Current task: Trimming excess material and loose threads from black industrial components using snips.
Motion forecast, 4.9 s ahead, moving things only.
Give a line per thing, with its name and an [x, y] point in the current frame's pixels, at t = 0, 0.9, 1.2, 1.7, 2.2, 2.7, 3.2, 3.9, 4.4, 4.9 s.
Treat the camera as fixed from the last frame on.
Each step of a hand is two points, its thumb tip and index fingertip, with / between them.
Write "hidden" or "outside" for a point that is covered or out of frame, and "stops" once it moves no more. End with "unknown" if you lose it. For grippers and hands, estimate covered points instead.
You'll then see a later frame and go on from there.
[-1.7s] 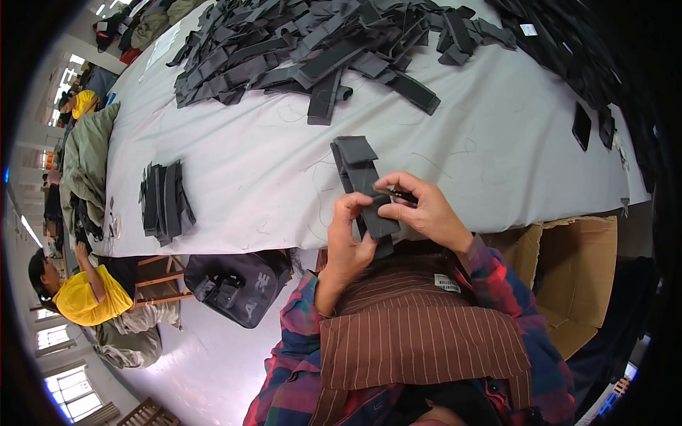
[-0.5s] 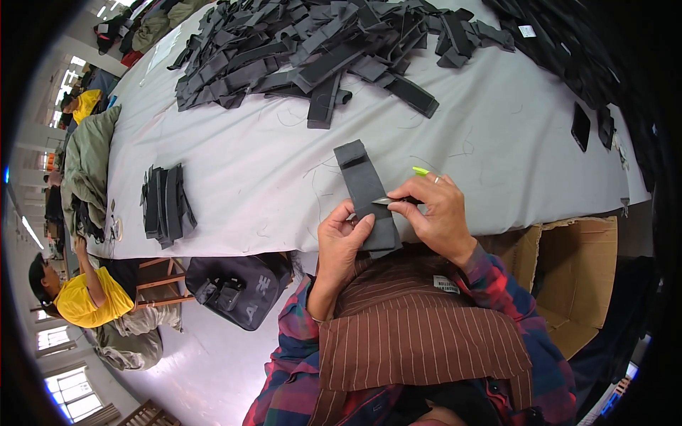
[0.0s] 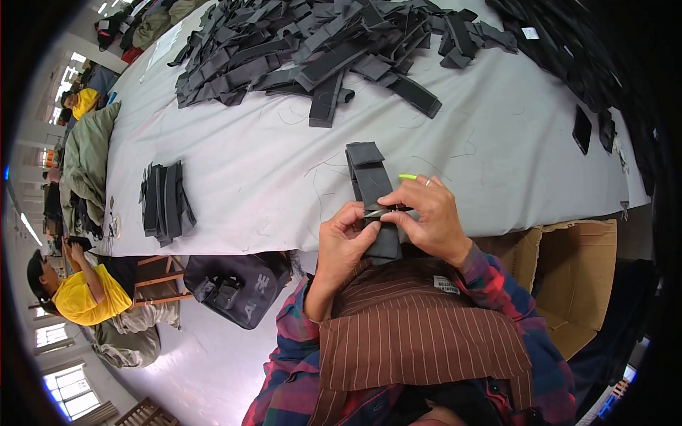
thread snips with neon yellow cord: [386, 212] [404, 193] [403, 196] [416, 218] [404, 217] [432, 197] [458, 178] [437, 161] [423, 169] [319, 245]
dark folded fabric pouch: [373, 199] [373, 196] [362, 202] [373, 206] [370, 207] [369, 205] [170, 197] stops
left hand: [377, 225]/[377, 220] [385, 210]/[364, 169] [376, 203]/[358, 187] [386, 202]/[372, 189] [383, 203]/[370, 188] [382, 204]/[369, 188] [259, 204]/[269, 199] [362, 226]/[364, 221] [387, 232]/[390, 229] [401, 232]/[394, 234]
right hand: [386, 214]/[390, 203] [389, 215]/[386, 178] [397, 207]/[396, 193] [417, 223]/[422, 215] [411, 220]/[413, 215] [399, 223]/[405, 217] [447, 180]/[449, 170] [429, 163]/[430, 153] [403, 176]/[397, 165] [330, 263]/[330, 258]

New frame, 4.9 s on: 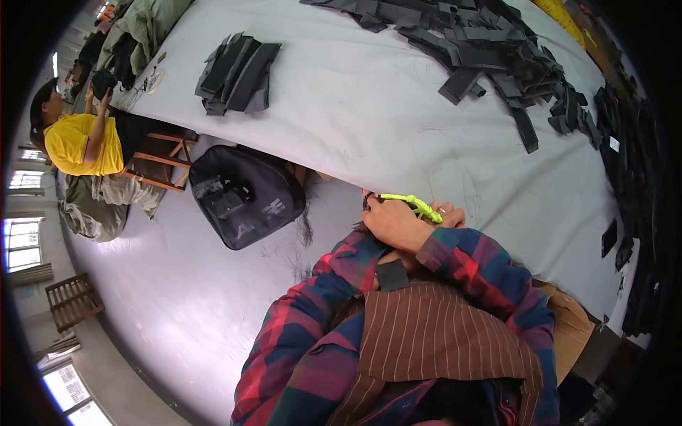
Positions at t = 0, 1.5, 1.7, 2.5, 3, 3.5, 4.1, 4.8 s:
thread snips with neon yellow cord: [373, 198] hidden [524, 145] [517, 125] [499, 91] [533, 66] [575, 166] [548, 174]
dark fabric strap with gray tab: [522, 125] [522, 125] [516, 126] [478, 110] [548, 132] stops
long dark pouch with velcro strip: [480, 58] [480, 58] [480, 58] [480, 58] [480, 58] [526, 31] [505, 88] [479, 179]
left hand: [455, 226]/[449, 225] [324, 74]/[322, 56] [435, 129]/[439, 120] [478, 112]/[480, 106] [493, 98]/[478, 110] [513, 32]/[498, 15] [486, 91]/[483, 110] [455, 217]/[447, 199]
right hand: [375, 220]/[376, 216] [528, 154]/[541, 143] [516, 147]/[525, 137] [507, 124]/[507, 118] [485, 87]/[492, 83] [518, 64]/[519, 47] [567, 162]/[569, 149] [545, 167]/[542, 157]

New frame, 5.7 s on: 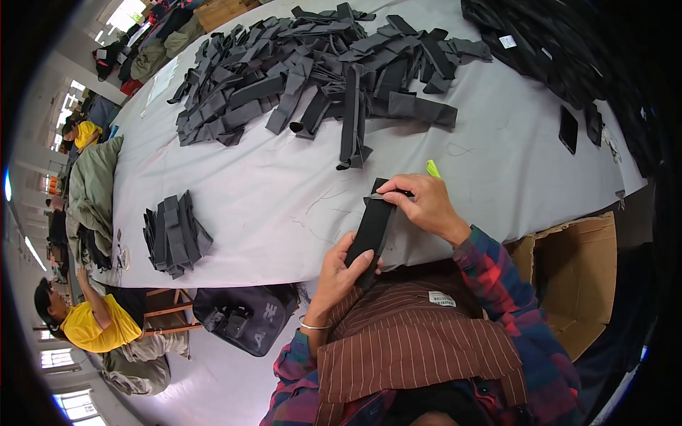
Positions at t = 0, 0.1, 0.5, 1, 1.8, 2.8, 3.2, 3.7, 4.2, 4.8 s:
thread snips with neon yellow cord: [392, 194] [393, 197] [412, 216] [378, 242] [404, 204] [401, 187] [403, 235] [392, 227] [385, 255] [387, 242]
long dark pouch with velcro strip: [371, 231] [373, 234] [371, 224] [375, 224] [379, 236] [387, 231] [357, 222] [360, 224] [346, 214] [343, 216]
left hand: [371, 251]/[374, 242] [370, 250]/[375, 243] [371, 247]/[381, 227] [375, 249]/[371, 218] [380, 259]/[375, 226] [392, 291]/[389, 235] [379, 271]/[361, 210] [378, 267]/[365, 214] [369, 256]/[342, 207] [367, 249]/[339, 210]
right hand: [388, 197]/[384, 189] [391, 199]/[387, 193] [405, 220]/[399, 213] [388, 244]/[387, 236] [401, 206]/[402, 200] [397, 188]/[398, 182] [403, 240]/[400, 229] [397, 229]/[400, 222] [388, 256]/[389, 249] [388, 241]/[379, 232]

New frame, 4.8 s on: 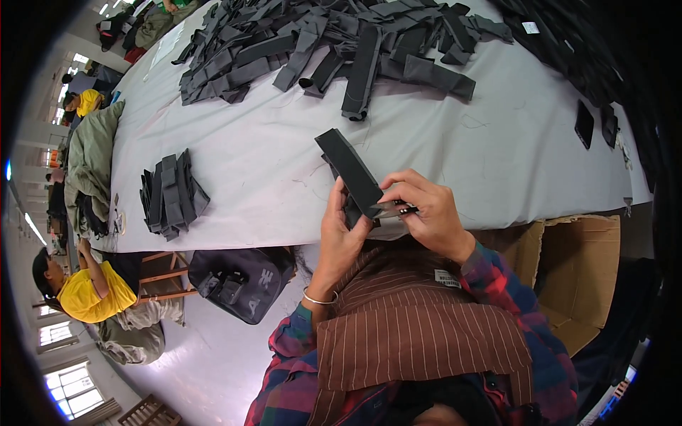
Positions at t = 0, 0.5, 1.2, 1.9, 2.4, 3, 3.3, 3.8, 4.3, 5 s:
thread snips with neon yellow cord: [394, 209] [412, 138] [412, 165] [395, 212] [395, 189] [397, 189] [395, 190] [388, 187] [384, 191] [394, 194]
long dark pouch with velcro strip: [350, 176] [370, 181] [369, 191] [361, 190] [366, 196] [365, 194] [364, 195] [367, 186] [367, 188] [396, 179]
left hand: [372, 215]/[346, 172] [362, 209]/[361, 197] [367, 203]/[369, 187] [360, 197]/[364, 183] [365, 204]/[366, 191] [365, 203]/[364, 192] [365, 203]/[365, 192] [369, 207]/[364, 204] [364, 212]/[358, 203] [365, 217]/[363, 206]
right hand: [395, 208]/[386, 196] [394, 146]/[393, 150] [389, 180]/[388, 163] [390, 224]/[387, 210] [398, 193]/[399, 181] [401, 193]/[401, 184] [398, 196]/[400, 188] [393, 192]/[394, 181] [389, 194]/[391, 185] [386, 199]/[383, 195]

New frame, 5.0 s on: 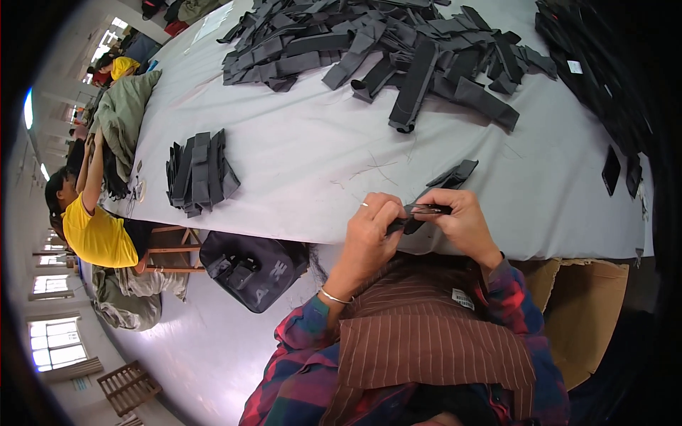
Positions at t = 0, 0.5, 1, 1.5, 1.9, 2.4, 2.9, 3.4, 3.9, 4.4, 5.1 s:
thread snips with neon yellow cord: [428, 210] [432, 177] [417, 203] [426, 204] [422, 204] [405, 202] [410, 199] [430, 196] [423, 235] [419, 225] [446, 184]
long dark pouch with velcro strip: [433, 196] [399, 174] [397, 176] [397, 178] [397, 178] [401, 179] [401, 174] [379, 166] [389, 174] [402, 177] [395, 179]
left hand: [397, 227]/[398, 216] [385, 218]/[384, 214] [386, 220]/[387, 220] [384, 221]/[384, 224] [385, 220]/[386, 224] [392, 226]/[393, 225] [390, 225]/[392, 227] [357, 193]/[360, 195] [369, 199]/[403, 191] [392, 207]/[400, 193] [405, 208]/[399, 192]
right hand: [420, 214]/[418, 209] [417, 182]/[425, 167] [417, 206]/[421, 197] [424, 212]/[429, 201] [421, 211]/[426, 202] [408, 207]/[414, 199] [411, 202]/[419, 199] [420, 203]/[423, 185] [416, 234]/[410, 224] [414, 226]/[413, 214] [436, 195]/[440, 180]

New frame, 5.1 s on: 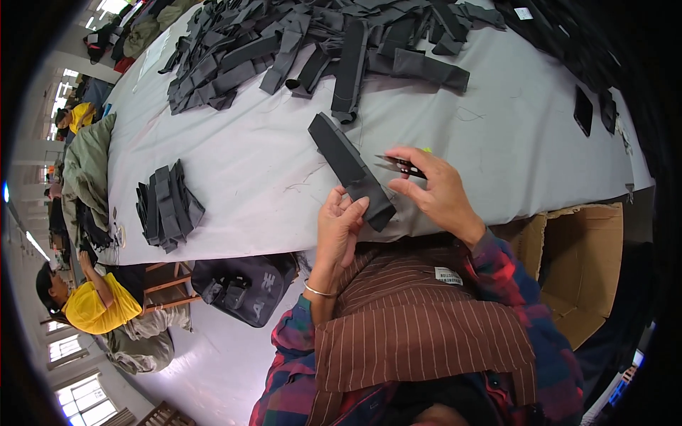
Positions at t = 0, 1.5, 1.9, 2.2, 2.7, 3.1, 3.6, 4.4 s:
thread snips with neon yellow cord: [401, 165] [412, 196] [410, 181] [393, 188] [388, 186] [392, 187] [393, 146] [417, 191]
long dark pouch with velcro strip: [350, 170] [369, 238] [367, 250] [367, 248] [370, 247] [365, 243] [372, 225] [344, 189]
left hand: [365, 198]/[358, 183] [375, 230]/[348, 180] [358, 205]/[363, 205] [359, 201]/[363, 199] [365, 201]/[371, 197] [355, 193]/[359, 175] [335, 184]/[368, 175] [349, 208]/[342, 167]
right hand: [391, 179]/[393, 162] [392, 210]/[391, 212] [392, 190]/[391, 183] [400, 196]/[395, 178] [397, 190]/[393, 179] [389, 191]/[385, 182] [378, 151]/[378, 152] [390, 199]/[389, 191]

